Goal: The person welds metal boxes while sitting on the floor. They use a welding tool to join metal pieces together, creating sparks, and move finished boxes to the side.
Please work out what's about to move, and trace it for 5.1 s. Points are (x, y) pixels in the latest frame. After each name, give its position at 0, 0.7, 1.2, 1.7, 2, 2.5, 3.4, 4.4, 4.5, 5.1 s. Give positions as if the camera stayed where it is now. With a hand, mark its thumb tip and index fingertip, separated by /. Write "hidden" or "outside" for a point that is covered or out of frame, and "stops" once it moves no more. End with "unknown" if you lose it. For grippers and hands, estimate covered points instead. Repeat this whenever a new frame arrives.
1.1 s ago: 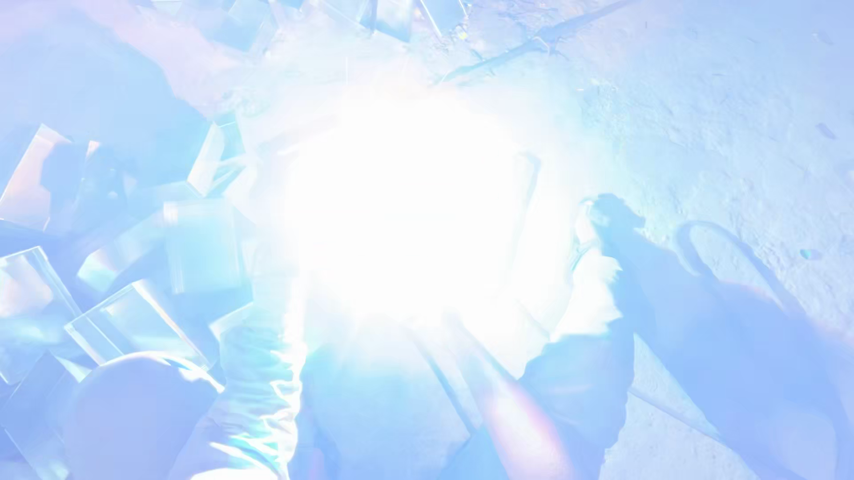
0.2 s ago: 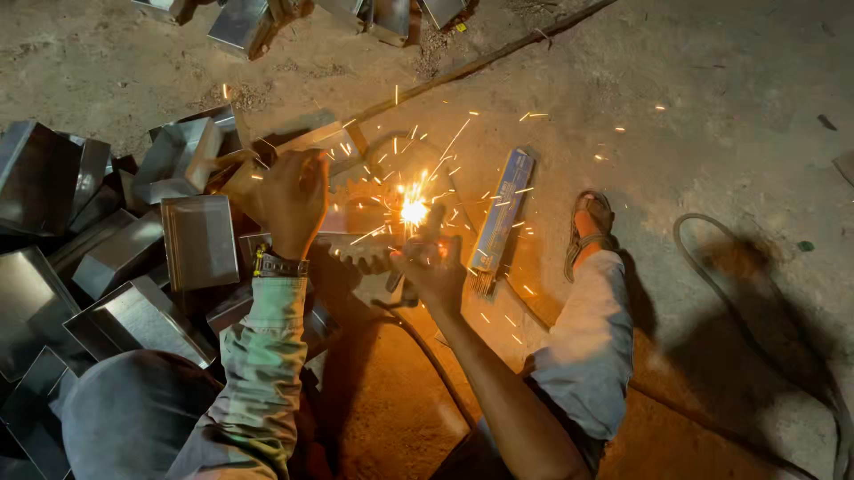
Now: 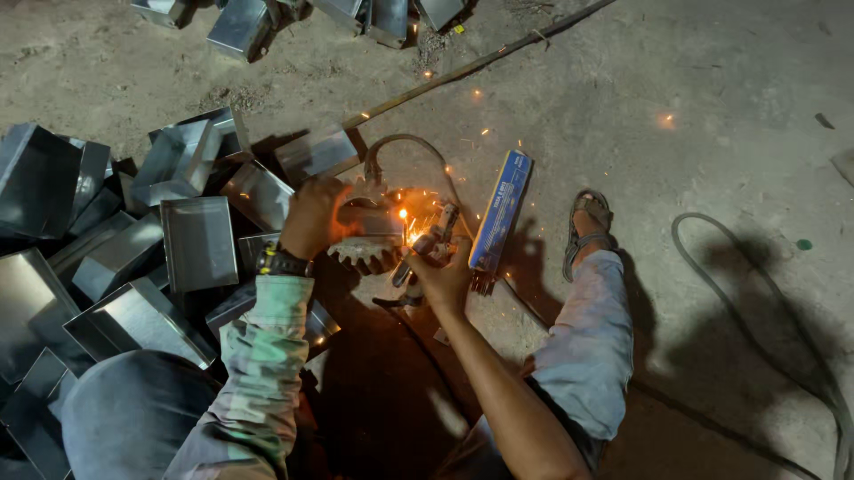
welding electrode holder: (426, 243) (426, 240) (419, 241) (408, 243) (404, 244) (404, 246) (406, 246) (417, 239) (417, 240) (406, 248)
left hand: (359, 228)/(350, 189) (365, 269)/(371, 256) (332, 196)/(336, 196) (304, 208)/(309, 216) (283, 232)/(283, 232) (286, 231)/(287, 232) (302, 227)/(297, 230) (364, 203)/(362, 198) (369, 206)/(368, 201) (311, 179)/(307, 179)
right hand: (406, 249)/(438, 236) (407, 249)/(446, 240) (396, 256)/(437, 243) (385, 260)/(424, 239) (382, 261)/(420, 242) (384, 262)/(420, 246) (385, 256)/(411, 236) (394, 249)/(432, 235) (393, 253)/(430, 237) (386, 262)/(424, 240)

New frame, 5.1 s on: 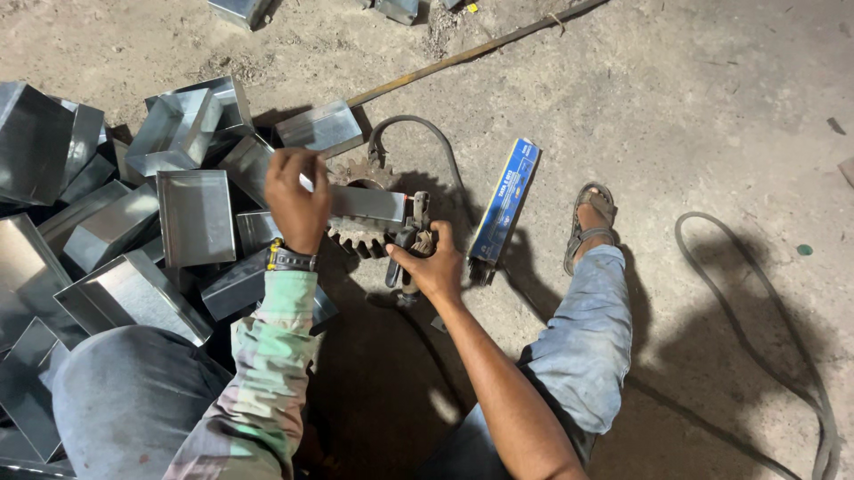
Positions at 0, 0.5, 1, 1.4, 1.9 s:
left hand: (319, 159)/(315, 159) (299, 154)/(296, 151) stops

